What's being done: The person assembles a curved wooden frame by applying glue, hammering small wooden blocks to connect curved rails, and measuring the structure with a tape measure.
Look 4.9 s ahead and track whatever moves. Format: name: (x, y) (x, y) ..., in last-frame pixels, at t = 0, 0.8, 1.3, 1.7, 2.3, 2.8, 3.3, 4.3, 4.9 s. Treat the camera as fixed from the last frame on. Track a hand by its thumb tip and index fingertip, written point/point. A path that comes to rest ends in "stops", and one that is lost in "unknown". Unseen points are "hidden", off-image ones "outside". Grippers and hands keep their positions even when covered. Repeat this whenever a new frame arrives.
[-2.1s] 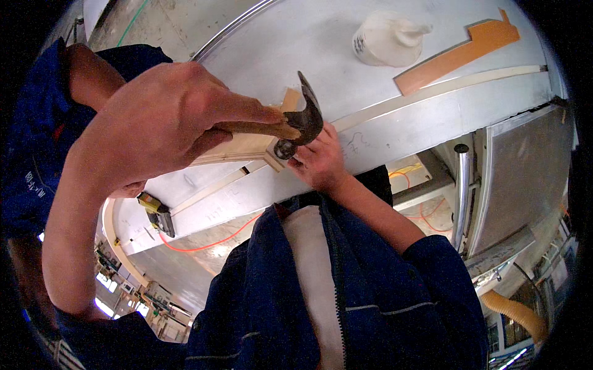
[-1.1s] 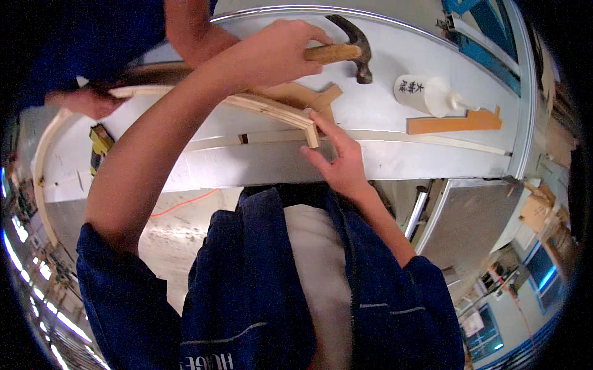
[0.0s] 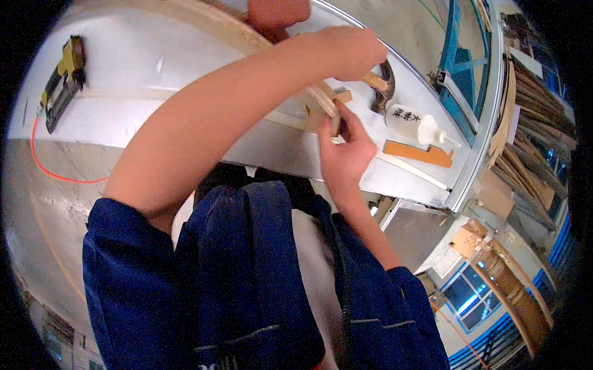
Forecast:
claw hammer with wooden handle: (372, 80) (355, 70) stops
curved plywood frame rail: (232, 32) (292, 47) (313, 73) (290, 74) (201, 23) (194, 14) (167, 10) (149, 13) (138, 12)
left hand: (357, 59)/(374, 55) (284, 101)/(286, 73) (315, 108)/(324, 90) (306, 104)/(319, 81) (306, 107)/(313, 83) (301, 101)/(314, 81) (177, 135)/(171, 106) unknown
right hand: (323, 120)/(337, 102) (355, 119)/(351, 108) (330, 132)/(334, 109) (325, 134)/(328, 108) (322, 132)/(324, 106) (322, 130)/(324, 103) (315, 122)/(311, 103) (306, 129)/(306, 103) (317, 116)/(309, 91)

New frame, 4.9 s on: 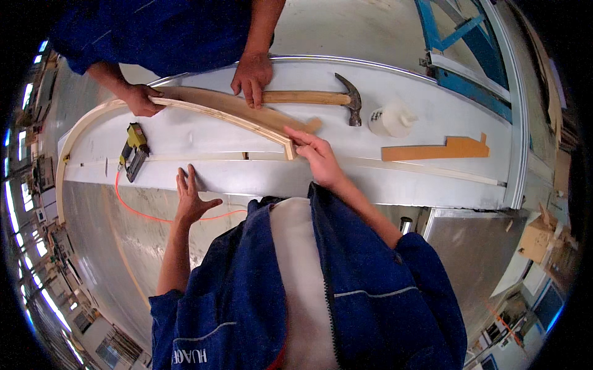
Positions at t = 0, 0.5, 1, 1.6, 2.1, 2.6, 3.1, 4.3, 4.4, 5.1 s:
curved plywood frame rail: (171, 103) (155, 101) (143, 91) (103, 109) (135, 96) (190, 64) stops
yellow tape measure: (66, 158) (66, 158) (66, 158) (66, 158) (66, 158) (66, 158) (66, 158) (67, 158) (65, 167) (66, 213)
right hand: (297, 147)/(287, 130) (290, 151)/(283, 135) (324, 128)/(322, 118) (326, 119)/(323, 110) (311, 130)/(314, 118) (329, 180)/(332, 168) (188, 166)/(190, 159) (109, 173)/(110, 171) (108, 174)/(110, 171) (127, 195)/(135, 206)

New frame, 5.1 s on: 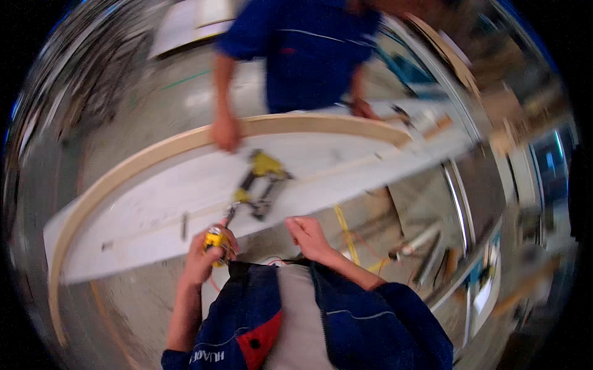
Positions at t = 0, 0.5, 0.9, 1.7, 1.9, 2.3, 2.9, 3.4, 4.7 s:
yellow tape measure: (215, 240) (402, 222) (412, 168) (424, 149) (419, 150) (417, 147) (423, 138) (431, 132) (424, 130)
left hand: (218, 250)/(228, 240) (374, 242)/(365, 225) (384, 188)/(378, 184) (392, 162)/(393, 167) (389, 165)/(392, 171) (392, 166)/(394, 169) (400, 154)/(397, 154) (411, 148)/(408, 145) (401, 148)/(399, 150)
right hand: (287, 223)/(295, 237) (371, 227)/(366, 223) (416, 185)/(412, 187) (406, 151)/(398, 145) (405, 155)/(399, 146) (406, 149)/(401, 145) (405, 144)/(403, 142) stops

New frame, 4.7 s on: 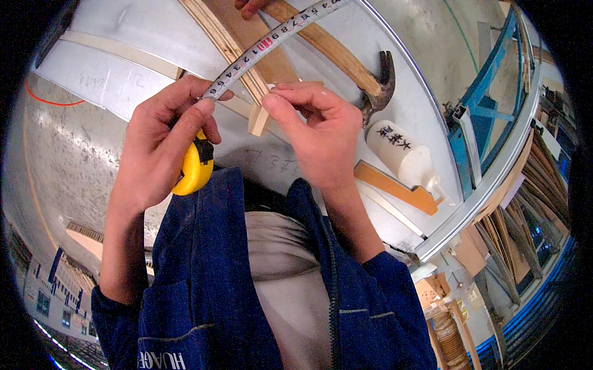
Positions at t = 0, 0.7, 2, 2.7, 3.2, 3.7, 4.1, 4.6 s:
left hand: (209, 101)/(226, 100) (228, 111)/(232, 120) (221, 110)/(236, 106) (219, 111)/(234, 102) (216, 108)/(231, 99) (216, 107)/(229, 96) (219, 107)/(232, 95) (228, 112)/(240, 112)
right hand: (266, 103)/(274, 91) (291, 83)/(276, 83) (279, 95)/(270, 91) (294, 91)/(286, 88) (288, 104)/(282, 110) (280, 122)/(286, 102) (308, 97)/(297, 91) (285, 80)/(273, 83)

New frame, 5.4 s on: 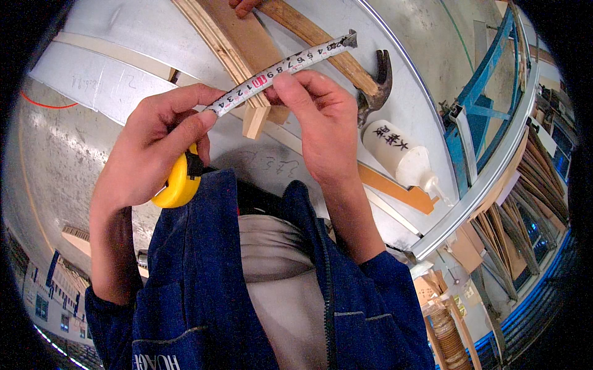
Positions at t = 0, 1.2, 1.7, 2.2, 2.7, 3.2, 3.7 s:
right hand: (280, 80)/(265, 83) (278, 80)/(263, 90) (265, 109)/(269, 95) (280, 78)/(262, 81) (278, 81)/(266, 85) (276, 84)/(263, 90) (275, 82)/(263, 91)

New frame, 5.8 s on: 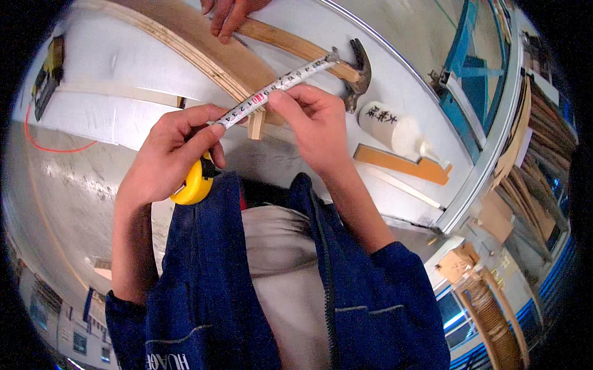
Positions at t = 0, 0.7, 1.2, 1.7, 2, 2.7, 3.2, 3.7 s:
yellow tape measure: (194, 181) (177, 159) (172, 155) (170, 156) (169, 156) (172, 154) (172, 152) (173, 147)
left hand: (225, 127)/(236, 126) (220, 117)/(226, 113) (218, 114)/(226, 112) (216, 113)/(223, 113) (218, 115)/(225, 113) (216, 116)/(228, 112) (218, 118)/(224, 114) (216, 113)/(222, 111)
right hand: (271, 95)/(266, 99) (274, 118)/(262, 122) (271, 120)/(260, 126) (270, 120)/(258, 123) (268, 121)/(257, 124) (269, 122)/(259, 125) (267, 119)/(257, 122) (262, 111)/(250, 112)

